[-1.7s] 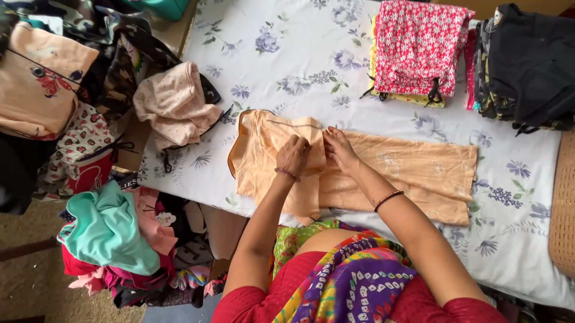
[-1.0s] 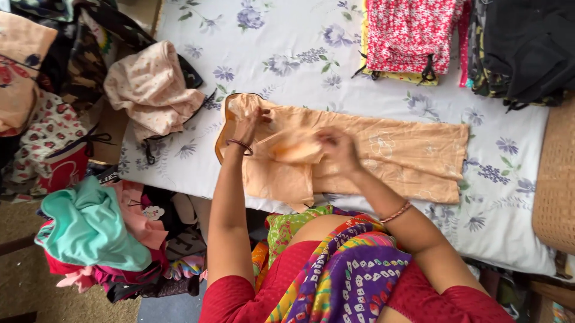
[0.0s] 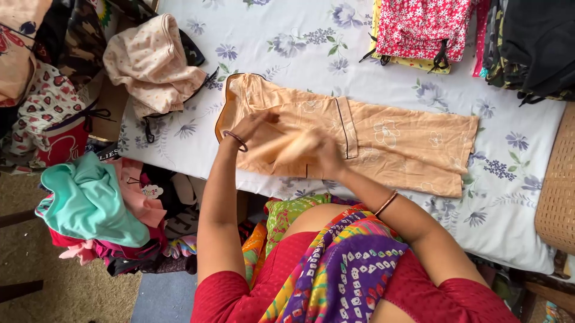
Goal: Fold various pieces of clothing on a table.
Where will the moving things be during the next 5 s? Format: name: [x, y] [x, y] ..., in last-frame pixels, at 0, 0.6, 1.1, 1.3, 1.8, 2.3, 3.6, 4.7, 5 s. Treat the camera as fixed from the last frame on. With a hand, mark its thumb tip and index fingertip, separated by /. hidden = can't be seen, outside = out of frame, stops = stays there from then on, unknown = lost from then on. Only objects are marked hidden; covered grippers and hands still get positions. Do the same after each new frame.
peach shirt with dark piping: [343, 142] [345, 137] [342, 142] [346, 141] [346, 140] [345, 138] [318, 136] [310, 138] [308, 131]
left hand: [269, 112]/[278, 115] [263, 120]/[263, 106] [241, 131]/[239, 117] [269, 122]/[263, 112] [313, 140]/[312, 116] [347, 147]/[346, 122] [346, 140]/[342, 133] [358, 158]/[355, 128] [353, 156]/[351, 133]
right hand: [307, 144]/[303, 138] [361, 117]/[365, 114] [351, 144]/[361, 136] [350, 147]/[364, 130] [340, 142]/[343, 125] [456, 164]/[501, 174] [353, 150]/[364, 129] [393, 143]/[418, 136] [382, 140]/[381, 133]

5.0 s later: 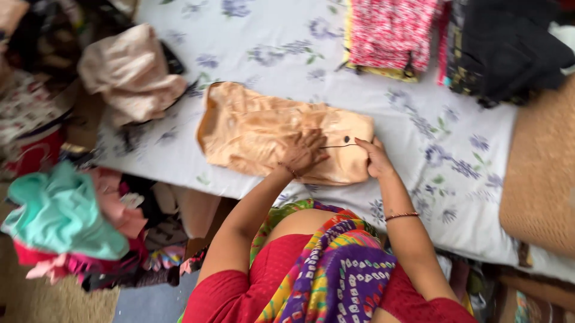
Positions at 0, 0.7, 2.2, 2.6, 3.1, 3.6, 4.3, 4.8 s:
peach shirt with dark piping: [283, 136] [249, 132] [278, 130] [279, 88] [297, 13] [290, 10] stops
pale pink floral drawstring pants: [130, 75] [130, 75] [130, 75] [130, 75] [130, 75] [130, 75] [267, 123] [335, 141]
left hand: [328, 158]/[325, 136] [230, 123]/[225, 112] [229, 112]/[254, 112] [231, 55]/[265, 64] [273, 31]/[262, 23] [255, 33]/[237, 6] [273, 189]/[292, 158] unknown
right hand: [354, 140]/[353, 133] [271, 133]/[272, 124] [317, 133]/[317, 125] [318, 95]/[315, 76] [327, 35]/[331, 33] [325, 48]/[330, 47] [338, 115]/[324, 112] [377, 148]/[402, 140]

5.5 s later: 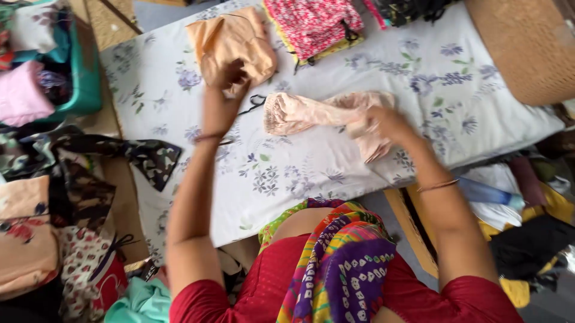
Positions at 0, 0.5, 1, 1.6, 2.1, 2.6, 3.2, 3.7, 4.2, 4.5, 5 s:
pale pink floral drawstring pants: [334, 117] [371, 112] [321, 110] [337, 127] [342, 135] [342, 131] [329, 140] [323, 140] [317, 135] [330, 162] [336, 120]
left hand: [250, 82]/[241, 62] [329, 134]/[310, 108] [224, 138]/[197, 140] [181, 150]/[190, 141] [238, 144]/[214, 144] [227, 160]/[198, 157] [215, 161]/[194, 167] [208, 179]/[200, 188] [182, 194]/[189, 186] [151, 181]/[171, 164] [234, 145]/[211, 141]
right hand: [379, 122]/[368, 120] [366, 125]/[367, 116] [414, 112]/[444, 86] [500, 56]/[507, 52] [453, 86]/[476, 67] [497, 92]/[497, 84] [445, 118]/[442, 100] [465, 106]/[481, 85] [489, 78]/[487, 74] [509, 47]/[508, 48] [454, 80]/[479, 67]

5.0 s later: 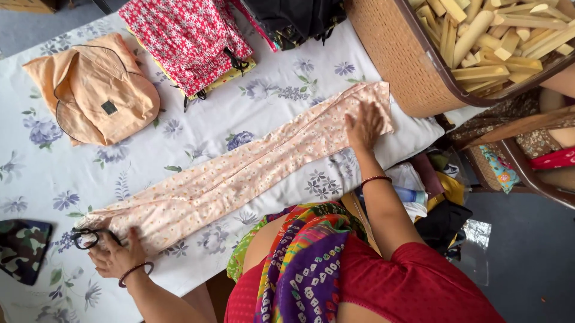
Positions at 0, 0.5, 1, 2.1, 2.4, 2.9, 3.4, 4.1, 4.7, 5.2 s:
pale pink floral drawstring pants: [244, 172] [246, 184] [245, 183] [239, 162] [236, 166] [235, 165] [235, 165] [235, 165] [237, 173] [222, 181]
left hand: [134, 227]/[103, 231] [106, 251]/[109, 238] [156, 203]/[155, 201] [185, 168]/[159, 157] [185, 168]/[159, 158] [202, 185]/[176, 173] [203, 185]/[176, 173] [185, 197]/[175, 185] [126, 252]/[95, 255] [90, 271]/[57, 255]
right hand: [344, 116]/[361, 101] [372, 118]/[384, 101] [352, 88]/[351, 86] [382, 112]/[402, 97] [377, 112]/[388, 100] [354, 104]/[372, 89] [353, 93]/[371, 77] [304, 141]/[323, 121] [236, 206]/[232, 199] [226, 215]/[222, 217]

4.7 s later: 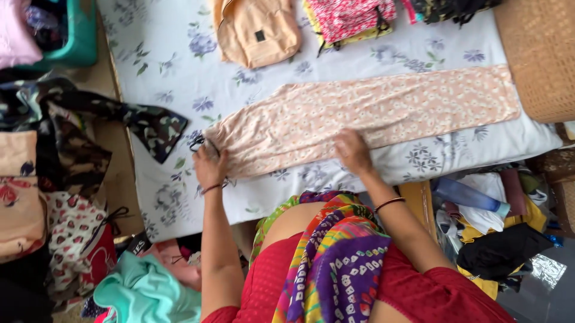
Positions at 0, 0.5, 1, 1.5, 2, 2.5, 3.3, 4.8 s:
pale pink floral drawstring pants: [346, 117] [337, 116] [338, 123] [335, 125] [335, 123] [335, 123] [335, 123] [345, 112]
left hand: [227, 152]/[203, 144] [205, 153]/[184, 129] [227, 126]/[209, 115] [267, 98]/[269, 95] [308, 137]/[297, 116] [313, 113]/[300, 107] [372, 109]/[360, 80] [214, 157]/[199, 160]
right hand: [335, 146]/[335, 138] [327, 149]/[322, 150] [318, 167]/[323, 161] [322, 172]/[317, 165] [375, 152]/[396, 137] [456, 119]/[485, 109] [383, 105]/[393, 82] [297, 144]/[293, 117]

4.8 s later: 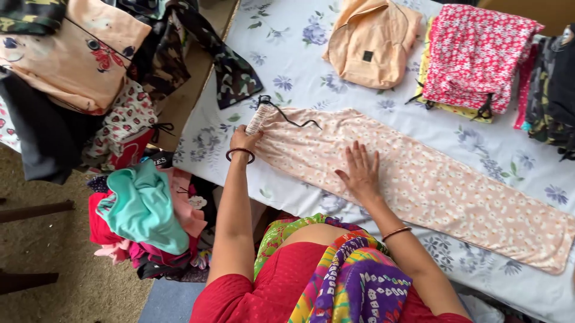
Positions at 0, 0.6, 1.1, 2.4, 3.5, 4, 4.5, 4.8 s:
pale pink floral drawstring pants: [395, 172] [399, 179] [399, 179] [380, 172] [383, 170] stops
left hand: [262, 134]/[249, 129] [317, 136]/[317, 115] [319, 137]/[315, 115] [369, 163]/[361, 137] [329, 130]/[332, 128] [400, 181]/[394, 151] [394, 178]/[388, 150] [394, 177]/[388, 147]
right hand: [336, 170]/[348, 146] [293, 201]/[290, 174] [335, 180]/[346, 161] [572, 282]/[572, 289] [434, 212]/[448, 203] [410, 204]/[434, 183] [417, 197]/[439, 181] [538, 215]/[569, 214]

